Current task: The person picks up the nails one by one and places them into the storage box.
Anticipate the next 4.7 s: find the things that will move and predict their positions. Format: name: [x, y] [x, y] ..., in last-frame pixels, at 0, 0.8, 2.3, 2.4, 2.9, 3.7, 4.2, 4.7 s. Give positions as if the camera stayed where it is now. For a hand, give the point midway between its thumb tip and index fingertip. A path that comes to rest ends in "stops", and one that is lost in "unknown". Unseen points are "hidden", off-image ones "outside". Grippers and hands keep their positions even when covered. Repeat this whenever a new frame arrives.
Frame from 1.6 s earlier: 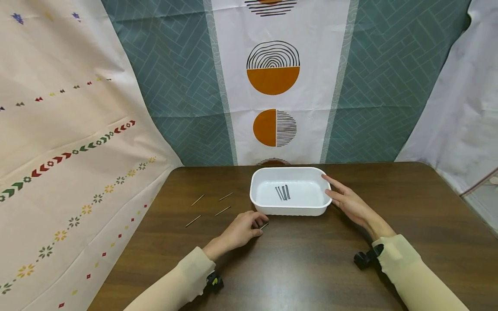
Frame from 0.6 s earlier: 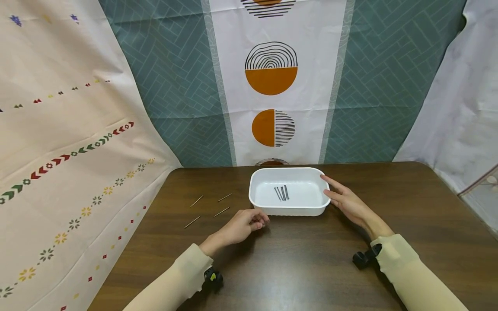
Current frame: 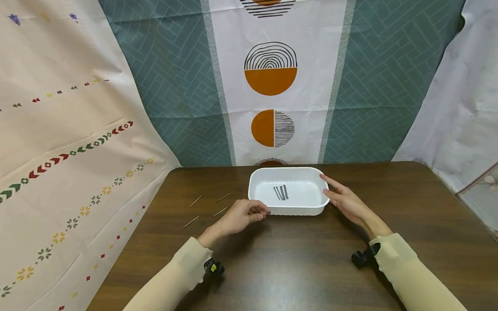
thin metal nail: [265, 214] [265, 201] [269, 177] [269, 177] [273, 179] [272, 185] [272, 191] [274, 192]
left hand: [264, 216] [265, 199] [268, 172] [269, 172] [271, 173] [270, 182] stops

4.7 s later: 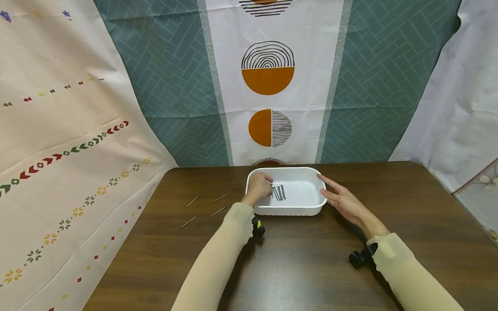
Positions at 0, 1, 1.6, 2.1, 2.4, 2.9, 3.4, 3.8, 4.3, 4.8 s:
left hand: [269, 186] [268, 183] [270, 173] [259, 167] [249, 167] [235, 169] [229, 172] [226, 183] [223, 189] [219, 192]

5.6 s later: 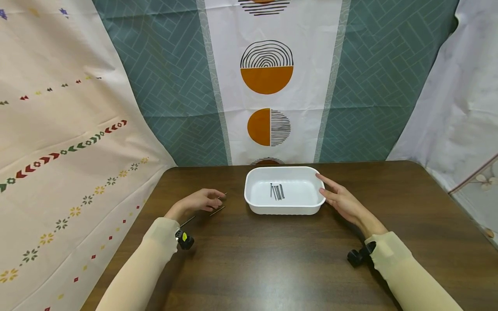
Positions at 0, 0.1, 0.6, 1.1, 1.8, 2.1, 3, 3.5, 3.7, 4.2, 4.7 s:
thin metal nail: [216, 211] [216, 211] [216, 211] [217, 211] [220, 208] [220, 205] [230, 189] [244, 183] [248, 180] [256, 178] [266, 178]
left hand: [219, 201] [220, 202] [219, 204] [220, 206] [220, 209] [219, 206] [232, 185] [245, 177] [250, 174] [257, 171] [265, 172]

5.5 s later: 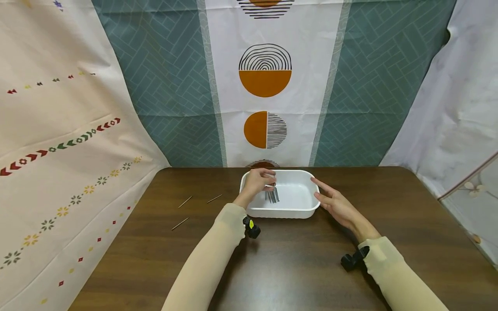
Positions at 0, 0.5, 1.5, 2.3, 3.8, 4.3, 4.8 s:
thin metal nail: [274, 183] [276, 189] [277, 193] stops
left hand: [273, 176] [275, 182] [274, 186] [262, 164] [216, 177] [215, 184] [216, 192]

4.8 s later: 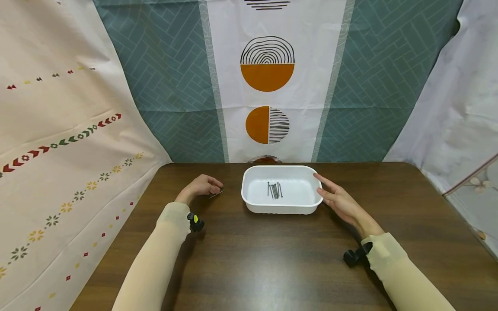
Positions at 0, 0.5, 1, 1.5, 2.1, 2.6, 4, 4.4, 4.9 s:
thin metal nail: [216, 194] [218, 193] [219, 191] [221, 187] [228, 180] [231, 176] [260, 174] [268, 175] [274, 177]
left hand: [218, 189] [218, 191] [218, 191] [220, 187] [228, 176] [232, 171] [259, 168] [267, 169] [273, 170]

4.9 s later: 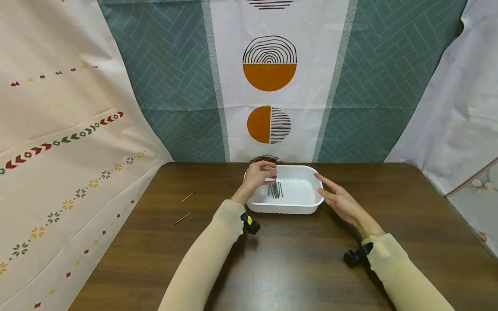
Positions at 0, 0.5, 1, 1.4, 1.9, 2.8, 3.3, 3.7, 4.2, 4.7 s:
thin metal nail: [275, 176] [281, 179] [284, 186] [284, 189] stops
left hand: [274, 169] [280, 171] [284, 179] [284, 179] [283, 181] [281, 185] [280, 184] [283, 179] [277, 167] [260, 163]

